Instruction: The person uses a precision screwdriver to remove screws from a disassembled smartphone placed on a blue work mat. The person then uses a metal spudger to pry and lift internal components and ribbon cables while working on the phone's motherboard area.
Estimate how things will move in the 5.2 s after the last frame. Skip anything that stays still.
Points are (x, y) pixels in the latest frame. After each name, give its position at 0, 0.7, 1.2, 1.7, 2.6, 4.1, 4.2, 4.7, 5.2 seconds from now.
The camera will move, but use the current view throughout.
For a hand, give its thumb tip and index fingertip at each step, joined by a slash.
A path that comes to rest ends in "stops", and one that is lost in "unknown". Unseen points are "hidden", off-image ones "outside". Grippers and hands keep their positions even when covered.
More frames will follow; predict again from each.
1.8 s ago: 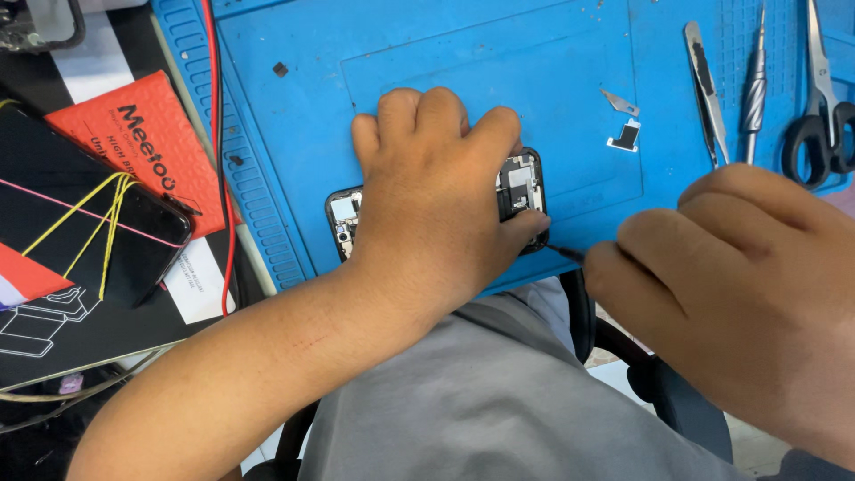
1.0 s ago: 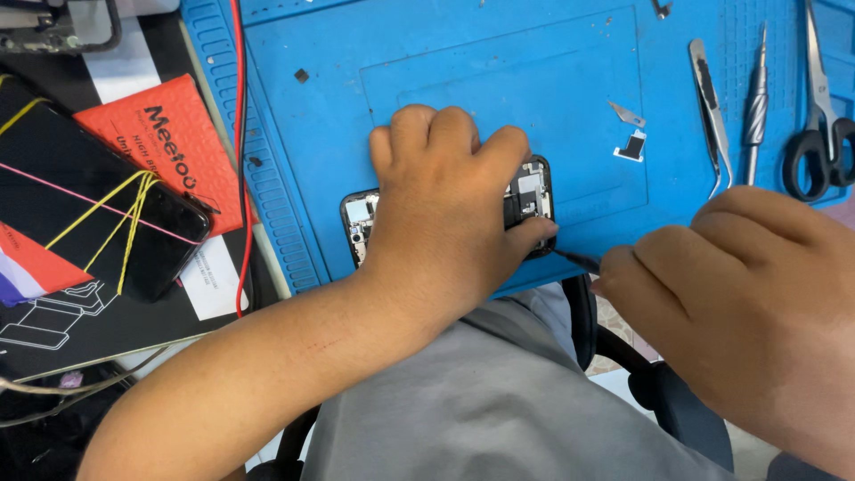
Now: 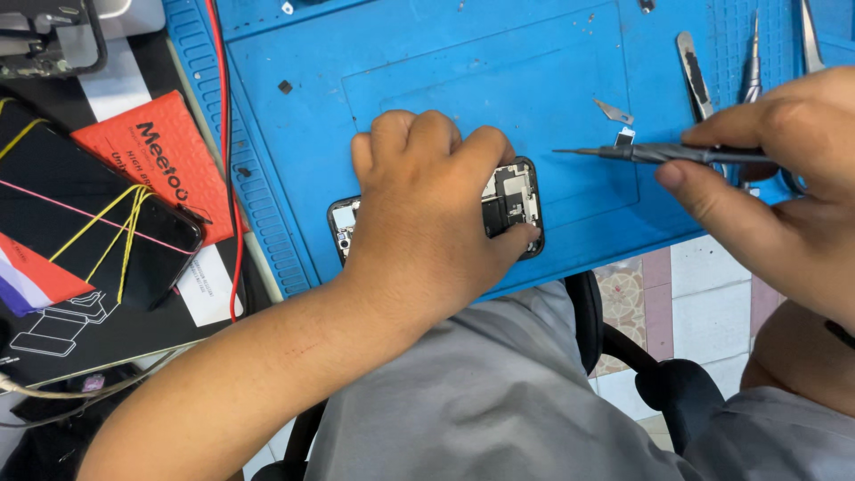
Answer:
silver precision screwdriver: (675, 155) (678, 163) (656, 206) (649, 213) (627, 228) (633, 241) (632, 243) (687, 238) (614, 251)
left hand: (528, 235)/(509, 165) (515, 209)/(488, 111) (532, 260)/(527, 120) (529, 257)/(506, 127) (535, 276)/(473, 66) (535, 288)/(496, 125) (534, 287)/(502, 130) (504, 257)/(476, 93) (512, 215)/(509, 153)
right hand: (667, 181)/(700, 139) (667, 178)/(708, 147) (656, 224)/(694, 176) (651, 234)/(688, 187) (633, 238)/(636, 205) (630, 253)/(651, 218) (632, 254)/(652, 218) (682, 275)/(697, 223) (632, 274)/(637, 241)

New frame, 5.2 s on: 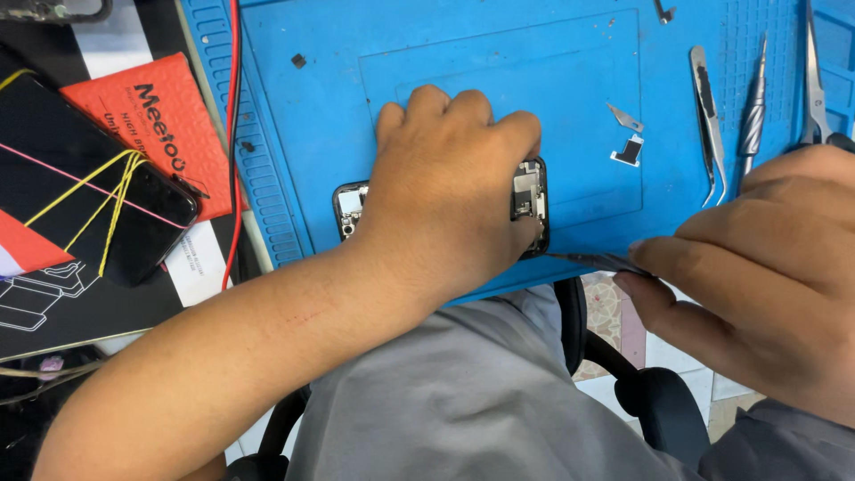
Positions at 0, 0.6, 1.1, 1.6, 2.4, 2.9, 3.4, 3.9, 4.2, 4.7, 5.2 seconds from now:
silver precision screwdriver: (623, 265) (598, 261) (571, 257) (581, 259) (568, 254) (619, 271) (675, 13) (659, 4) (688, 26) (653, 142) (657, 147)
left hand: (524, 221)/(528, 158) (525, 226)/(529, 162) (523, 224)/(533, 158) (523, 203)/(534, 150) (524, 206)/(535, 150) (544, 219)/(542, 157) (455, 210)/(382, 219) (448, 186)/(398, 162) (442, 144)/(408, 84) (521, 162)/outside (528, 170)/outside
right hand: (639, 288)/(648, 257) (615, 290)/(625, 265) (622, 299)/(612, 261) (604, 296)/(628, 273) (605, 295)/(630, 270) (648, 303)/(650, 260) (682, 49)/(710, 24) (660, 27)/(682, 7) (704, 63)/(730, 34) (653, 157)/(690, 127) (649, 164)/(683, 125)

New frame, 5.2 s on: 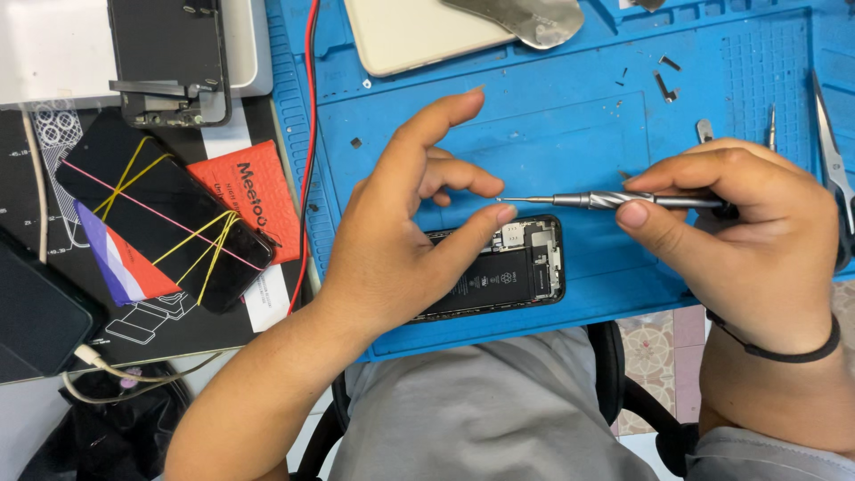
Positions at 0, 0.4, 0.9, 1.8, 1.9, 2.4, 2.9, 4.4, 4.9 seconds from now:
silver precision screwdriver: (625, 200) (625, 201) (626, 212) (630, 242) (629, 244) (628, 244) (713, 246) (602, 249) (565, 243)
left hand: (507, 218)/(471, 102) (500, 218)/(473, 101) (503, 223)/(487, 122) (523, 281)/(502, 152) (526, 286)/(501, 150) (530, 285)/(480, 131) (523, 306)/(520, 246) (520, 345)/(549, 260) (521, 346)/(550, 259)
right hand: (620, 214)/(643, 184) (620, 213)/(642, 183) (625, 225)/(647, 194) (636, 254)/(647, 226) (636, 252)/(644, 230) (631, 257)/(643, 227) (707, 282)/(730, 233) (608, 268)/(639, 258) (600, 262)/(629, 249)

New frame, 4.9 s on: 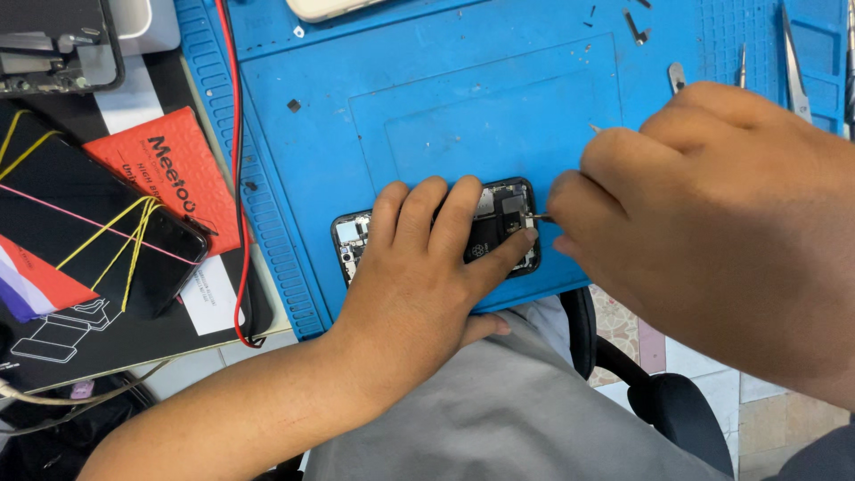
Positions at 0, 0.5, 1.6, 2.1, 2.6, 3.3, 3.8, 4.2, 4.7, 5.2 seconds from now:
silver precision screwdriver: (546, 218) (556, 221) (566, 219) (648, 239) (651, 259) (629, 273) (638, 262) (641, 272) (697, 266) (606, 273)
left hand: (502, 332)/(529, 236) (510, 312)/(499, 209) (439, 217)/(420, 94) (503, 303)/(503, 163) (504, 307)/(469, 165) (504, 317)/(383, 116) (513, 295)/(431, 115) (544, 319)/(474, 112) (502, 233)/(506, 122) (507, 230)/(507, 147)
right hand: (586, 237)/(618, 221) (612, 233)/(623, 217) (630, 246)/(613, 217) (677, 278)/(690, 226) (663, 290)/(689, 240) (645, 288)/(668, 246) (651, 287)/(663, 235) (657, 291)/(669, 241) (681, 291)/(693, 240) (621, 303)/(620, 270)

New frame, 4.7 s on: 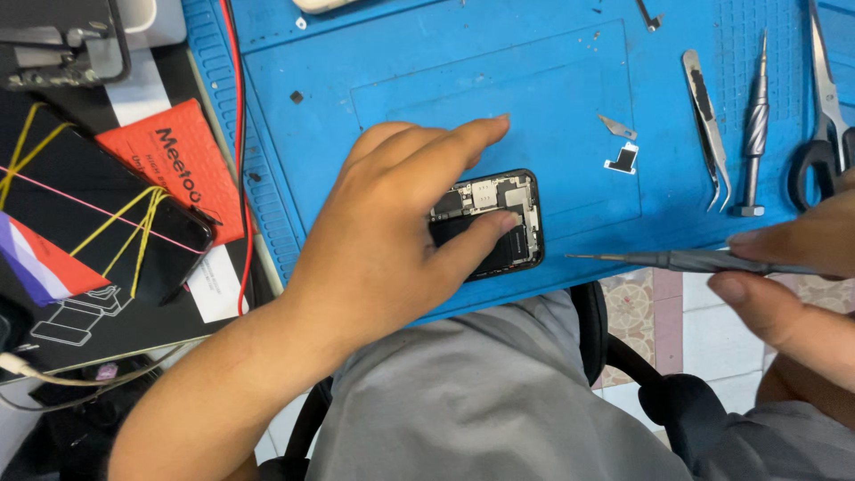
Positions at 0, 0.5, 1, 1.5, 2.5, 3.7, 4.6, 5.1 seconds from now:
silver precision screwdriver: (708, 262) (610, 268) (603, 255) (553, 250) (572, 254) (579, 43) (666, 157) (676, 163)
left hand: (502, 226)/(505, 116) (510, 224)/(509, 141) (511, 222)/(508, 148) (513, 221)/(511, 145) (512, 227)/(512, 151) (387, 162)/(354, 94) (471, 227)/(366, 20) (478, 224)/(355, 30)
right hand: (691, 287)/(704, 235) (625, 298)/(623, 265) (622, 284)/(624, 256) (599, 303)/(610, 263) (601, 292)/(628, 264) (581, 56)/(604, 43) (680, 172)/(709, 127) (692, 172)/(732, 136)

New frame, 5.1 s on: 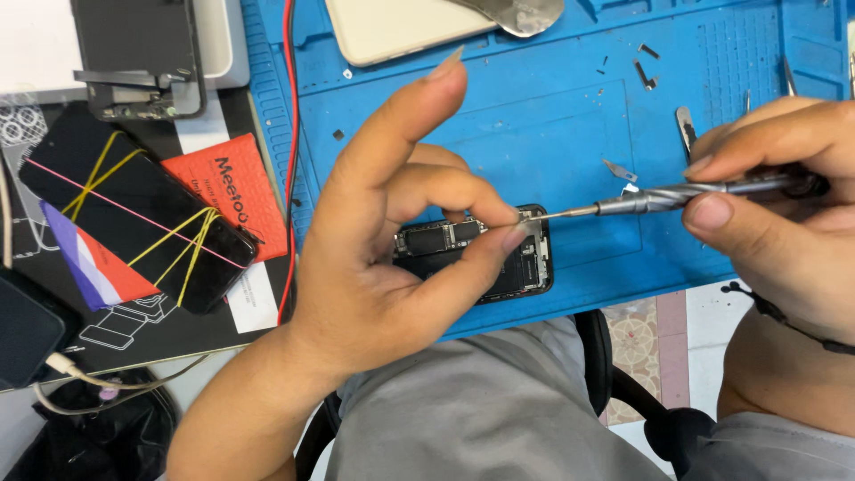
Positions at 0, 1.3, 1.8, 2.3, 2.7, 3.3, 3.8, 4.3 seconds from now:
silver precision screwdriver: (675, 196) (663, 233) (715, 248) (583, 257) (590, 254) (573, 258) (561, 256) (571, 259)
left hand: (511, 234)/(438, 78) (533, 270)/(450, 105) (508, 254)/(502, 142) (506, 224)/(503, 148) (504, 224)/(501, 149) (507, 234)/(506, 149) (506, 235)/(505, 151) (511, 241)/(508, 156)
right hand: (689, 204)/(721, 176) (663, 240)/(694, 209) (722, 275)/(741, 233) (615, 285)/(602, 255) (620, 286)/(611, 256) (589, 294)/(593, 264) (595, 288)/(590, 253) (590, 298)/(602, 259)

